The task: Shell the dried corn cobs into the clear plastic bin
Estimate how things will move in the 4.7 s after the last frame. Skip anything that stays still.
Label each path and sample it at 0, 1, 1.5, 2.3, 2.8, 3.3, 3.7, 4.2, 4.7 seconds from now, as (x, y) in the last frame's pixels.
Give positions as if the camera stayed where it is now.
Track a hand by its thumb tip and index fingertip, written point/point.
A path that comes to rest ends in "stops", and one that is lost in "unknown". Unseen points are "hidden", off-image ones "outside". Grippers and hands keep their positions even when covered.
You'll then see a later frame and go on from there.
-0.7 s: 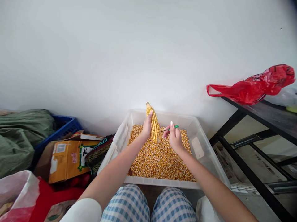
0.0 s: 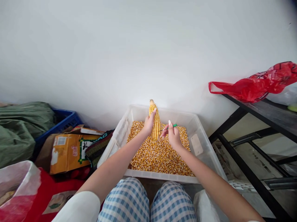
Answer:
dried yellow corn cob: (155, 121) (155, 120) (156, 121) (157, 123) (157, 121) (161, 121) (156, 119) (160, 121) (156, 119)
small green-handled screwdriver: (170, 128) (173, 125) (172, 125) (172, 131) (173, 127) (170, 127) (172, 125) (169, 127) (175, 123)
right hand: (171, 124)/(165, 130) (175, 121)/(168, 126) (173, 122)/(167, 126) (170, 127)/(166, 132) (174, 122)/(168, 129) (169, 122)/(166, 129) (175, 120)/(168, 127) (169, 122)/(165, 130) (178, 119)/(170, 124)

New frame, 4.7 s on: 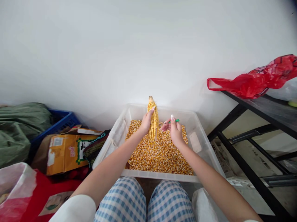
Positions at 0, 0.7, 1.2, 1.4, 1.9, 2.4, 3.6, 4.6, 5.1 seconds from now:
dried yellow corn cob: (153, 118) (154, 120) (155, 120) (159, 121) (155, 119) stops
left hand: (153, 109)/(158, 115) (154, 111)/(157, 115) (162, 116)/(160, 116) (166, 120)/(163, 118) (159, 113)/(159, 116) (162, 114)/(160, 116) stops
right hand: (175, 118)/(167, 123) (172, 121)/(165, 127) (172, 119)/(166, 127) (170, 119)/(166, 126) (173, 118)/(167, 124) (166, 121)/(163, 129) (173, 120)/(166, 125) (175, 116)/(168, 123) (174, 118)/(168, 125)

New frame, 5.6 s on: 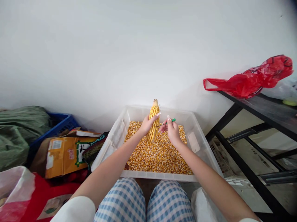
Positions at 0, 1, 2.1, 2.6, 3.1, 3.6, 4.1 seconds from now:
small green-handled screwdriver: (168, 122) (167, 124) (165, 124) (164, 127) (165, 124) (168, 123) (161, 127)
left hand: (158, 115)/(158, 117) (163, 123)/(160, 120) (155, 114)/(155, 117) (161, 119)/(160, 120) (155, 114)/(155, 117) (153, 113)/(153, 116) (151, 112)/(153, 115)
right hand: (170, 118)/(165, 124) (167, 120)/(162, 128) (166, 120)/(161, 127) (163, 122)/(160, 129) (167, 119)/(161, 126) (168, 119)/(164, 126) (157, 129)/(156, 127)

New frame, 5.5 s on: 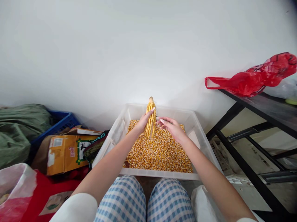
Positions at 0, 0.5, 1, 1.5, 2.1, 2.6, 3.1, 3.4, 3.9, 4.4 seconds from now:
dried yellow corn cob: (150, 119) (149, 119) (150, 119) (150, 120) (151, 120) (151, 119) (151, 121) (151, 121) (151, 124) (153, 126)
small green-handled screwdriver: (162, 123) (163, 129) (164, 126) (165, 126) (165, 125) (165, 126) (164, 128) (164, 129) (161, 131) (162, 133)
left hand: (153, 110)/(157, 117) (152, 110)/(155, 116) (154, 112)/(155, 116) (155, 114)/(156, 115) (156, 115)/(156, 115) (156, 114)/(157, 115) (159, 118)/(157, 115) (157, 117)/(158, 119) (158, 123)/(159, 122) (158, 128)/(160, 126)
right hand: (163, 120)/(159, 119) (160, 125)/(159, 122) (161, 124)/(159, 126) (160, 125)/(160, 127) (161, 124)/(160, 127) (161, 124)/(161, 127) (160, 127)/(162, 132) (160, 127)/(161, 132) (159, 130)/(160, 135) (157, 134)/(158, 136)

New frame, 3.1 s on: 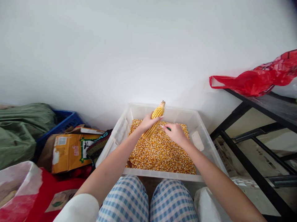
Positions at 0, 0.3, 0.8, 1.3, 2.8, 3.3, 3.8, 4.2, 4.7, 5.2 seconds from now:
small green-handled screwdriver: (168, 128) (167, 129) (164, 131) (165, 133) (160, 128) (158, 128) (165, 124) (165, 126) stops
left hand: (162, 117)/(160, 114) (161, 116)/(161, 118) (161, 123)/(162, 121) (161, 128)/(163, 125) (157, 113)/(157, 115) unknown
right hand: (163, 127)/(165, 132) (163, 127)/(164, 132) (162, 130)/(163, 135) (160, 134)/(161, 136) (161, 129)/(161, 131) (159, 130)/(160, 131) (164, 125)/(165, 128) stops

